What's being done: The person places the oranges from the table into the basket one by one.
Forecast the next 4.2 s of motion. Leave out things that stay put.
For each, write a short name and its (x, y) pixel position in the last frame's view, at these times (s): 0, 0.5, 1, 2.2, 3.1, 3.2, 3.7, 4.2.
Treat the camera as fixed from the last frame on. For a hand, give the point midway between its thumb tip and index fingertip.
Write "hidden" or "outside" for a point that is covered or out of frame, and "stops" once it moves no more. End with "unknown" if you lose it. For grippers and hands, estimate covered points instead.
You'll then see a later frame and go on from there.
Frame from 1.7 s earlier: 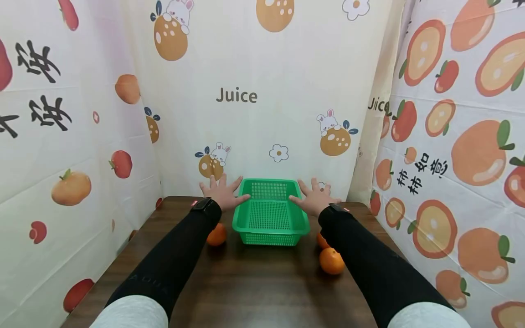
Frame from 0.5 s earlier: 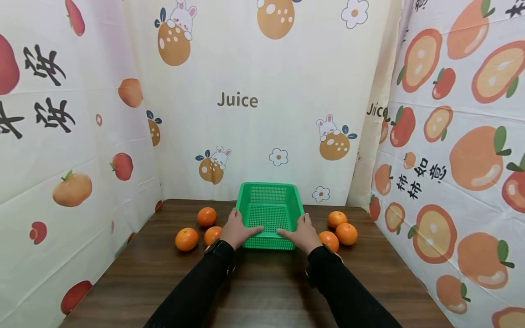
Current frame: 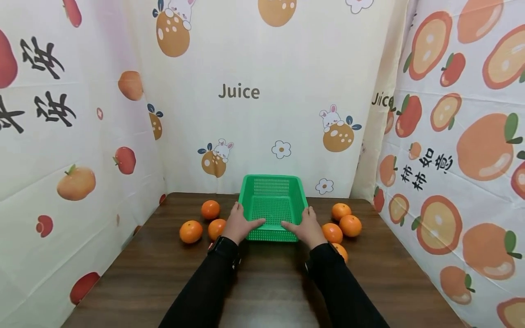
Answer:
orange: (337, 255) (337, 255) (337, 255) hidden (329, 247) stops
right hand: (295, 215) (295, 214) (295, 216) (308, 213) (325, 255) stops

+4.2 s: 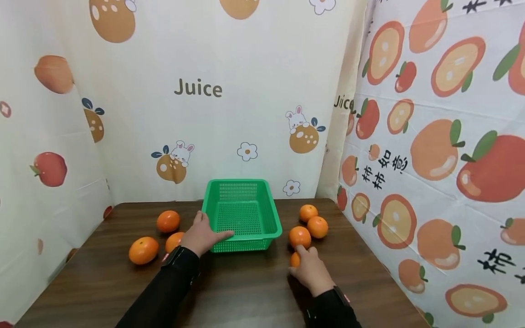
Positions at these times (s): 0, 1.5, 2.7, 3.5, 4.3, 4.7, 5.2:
orange: (301, 261) (303, 246) (296, 231) (289, 220) (277, 218) (266, 217) (264, 214)
right hand: (293, 262) (297, 245) (291, 231) (282, 218) (270, 215) (260, 213) (258, 211)

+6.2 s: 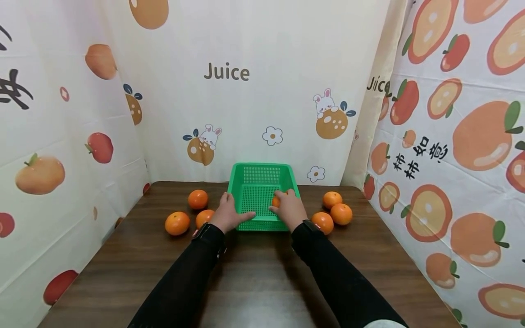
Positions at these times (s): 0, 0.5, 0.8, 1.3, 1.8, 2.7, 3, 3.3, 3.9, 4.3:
orange: (281, 201) (281, 203) (281, 207) hidden hidden hidden hidden hidden (281, 216) (281, 216)
right hand: (271, 201) (270, 205) (270, 211) (268, 213) (269, 214) (270, 215) (269, 212) (270, 207) (292, 194) (312, 200)

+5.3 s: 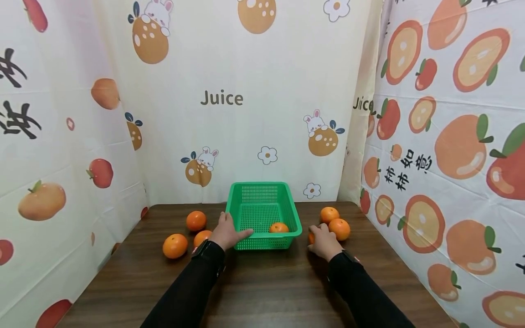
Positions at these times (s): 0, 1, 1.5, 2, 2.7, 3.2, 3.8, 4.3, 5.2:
orange: (318, 238) (316, 240) (316, 240) (318, 235) (319, 228) (316, 220) (305, 216) (295, 214) (283, 206)
right hand: (309, 239) (308, 243) (307, 243) (309, 236) (310, 229) (308, 219) (299, 214) (285, 213) (278, 207)

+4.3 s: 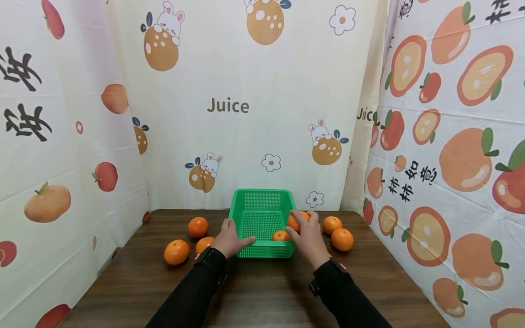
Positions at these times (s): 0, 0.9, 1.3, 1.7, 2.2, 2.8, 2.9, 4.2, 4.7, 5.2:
orange: (299, 221) (287, 213) (284, 216) (283, 219) (282, 221) (278, 225) stops
right hand: (289, 220) (281, 214) (277, 219) (276, 223) (275, 224) (274, 226) (274, 226) (285, 215) (318, 214) (335, 226)

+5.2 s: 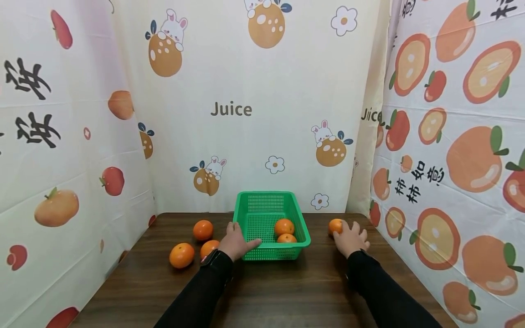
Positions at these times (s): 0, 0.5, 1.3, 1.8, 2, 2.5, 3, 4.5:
orange: (348, 241) (348, 240) (349, 241) (349, 244) (349, 245) (352, 245) (343, 232) (325, 218)
right hand: (341, 228) (343, 236) (343, 244) (344, 246) (345, 245) (348, 245) (340, 233) (322, 216)

